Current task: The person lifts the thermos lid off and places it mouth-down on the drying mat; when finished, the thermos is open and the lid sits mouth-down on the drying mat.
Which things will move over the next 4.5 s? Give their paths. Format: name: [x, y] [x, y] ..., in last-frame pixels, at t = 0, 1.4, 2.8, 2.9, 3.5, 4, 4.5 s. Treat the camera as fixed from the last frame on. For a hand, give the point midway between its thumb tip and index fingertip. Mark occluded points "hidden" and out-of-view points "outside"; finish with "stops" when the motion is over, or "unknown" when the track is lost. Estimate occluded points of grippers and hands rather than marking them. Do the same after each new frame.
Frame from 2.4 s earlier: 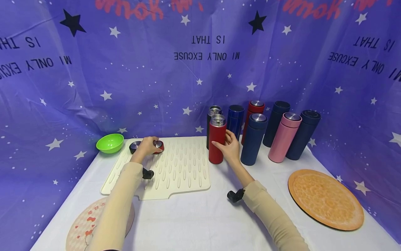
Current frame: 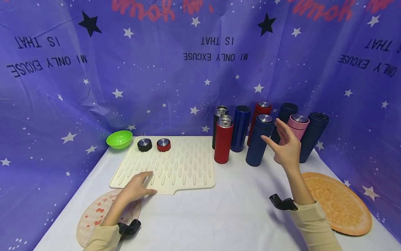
matte navy thermos body: [259, 144] [259, 144] [254, 138] [251, 138] [231, 151] [221, 161] [219, 165]
matte navy lid with steel top: [264, 121] [265, 121] [245, 114] [238, 117] [210, 140] [198, 155] [195, 160]
right hand: [270, 129] [262, 141] [255, 136] [251, 138] [231, 153] [221, 163] [219, 167]

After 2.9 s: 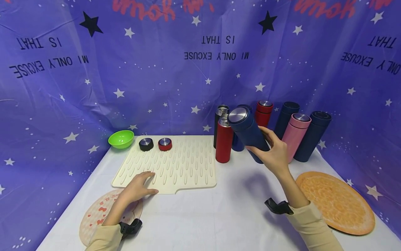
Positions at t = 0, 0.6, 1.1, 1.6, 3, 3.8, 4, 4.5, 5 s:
matte navy thermos body: [252, 137] [231, 150] [222, 161] [220, 164] [220, 170] stops
matte navy lid with steel top: [239, 116] [211, 140] [198, 154] [196, 159] [195, 166] stops
right hand: [252, 137] [232, 153] [222, 163] [220, 166] [219, 172] stops

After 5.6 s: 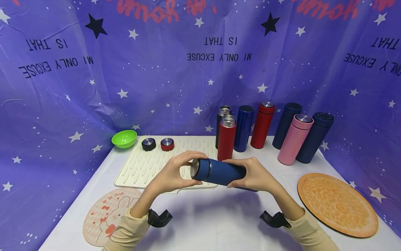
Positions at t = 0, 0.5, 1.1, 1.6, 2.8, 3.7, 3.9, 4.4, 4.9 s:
matte navy thermos body: [227, 174] [226, 168] [226, 167] [228, 173] [227, 162] [230, 154] stops
matte navy lid with steel top: [200, 169] [198, 164] [199, 162] [200, 168] [186, 151] [185, 138] [186, 139] [187, 141] [188, 143]
left hand: [203, 171] [201, 165] [200, 163] [203, 169] [188, 151] [187, 139] [188, 139] [188, 141] [188, 143]
right hand: [224, 175] [223, 170] [224, 169] [224, 173] [227, 158] [231, 151] stops

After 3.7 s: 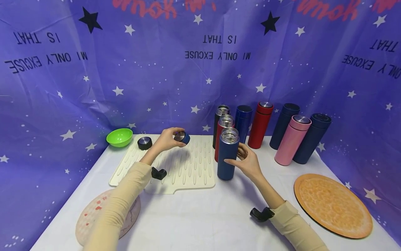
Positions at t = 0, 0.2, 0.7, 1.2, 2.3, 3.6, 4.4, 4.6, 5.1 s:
glossy royal blue thermos body: [242, 128] [242, 128] [242, 128] [242, 128] [242, 128] [242, 128] [243, 131] [245, 133] [252, 138]
glossy royal blue lid with black top: [244, 110] [244, 110] [244, 110] [244, 110] [244, 110] [244, 110] [246, 113] [248, 113] [257, 115]
left hand: [184, 138] [185, 139] [185, 141] [185, 142] [168, 154] unknown
right hand: [229, 152] [229, 152] [229, 151] [228, 152] [240, 147] [245, 122] [244, 124] [247, 125] [255, 130]

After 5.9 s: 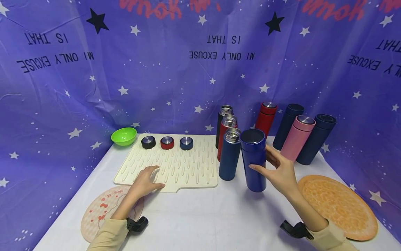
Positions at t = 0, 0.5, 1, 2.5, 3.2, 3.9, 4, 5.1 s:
glossy royal blue thermos body: [254, 166] [238, 178] [224, 181] [223, 187] [228, 183] [224, 176] stops
glossy royal blue lid with black top: [253, 139] [228, 154] [203, 162] [195, 170] [198, 171] [197, 165] stops
left hand: [159, 176] [174, 161] [199, 161] [199, 173] [199, 172] [199, 166] stops
right hand: [256, 155] [236, 168] [215, 174] [211, 180] [214, 178] stops

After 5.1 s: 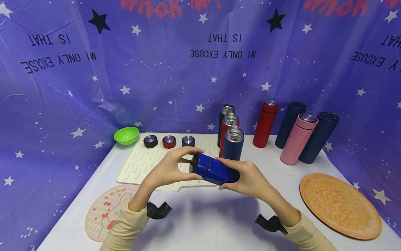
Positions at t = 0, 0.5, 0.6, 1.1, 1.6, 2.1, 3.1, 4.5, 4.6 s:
glossy royal blue thermos body: [226, 175] [229, 177] [227, 174] [234, 180] [227, 175] [233, 181] [229, 175] [238, 170] [240, 169]
glossy royal blue lid with black top: [200, 165] [201, 165] [200, 163] [203, 169] [200, 164] [201, 169] [201, 163] [194, 152] [194, 152]
left hand: [201, 166] [200, 166] [201, 165] [203, 171] [201, 166] [202, 170] [202, 164] [195, 152] [195, 152]
right hand: [217, 176] [218, 175] [219, 175] [222, 176] [218, 177] [220, 176] [219, 175] [232, 168] [234, 167]

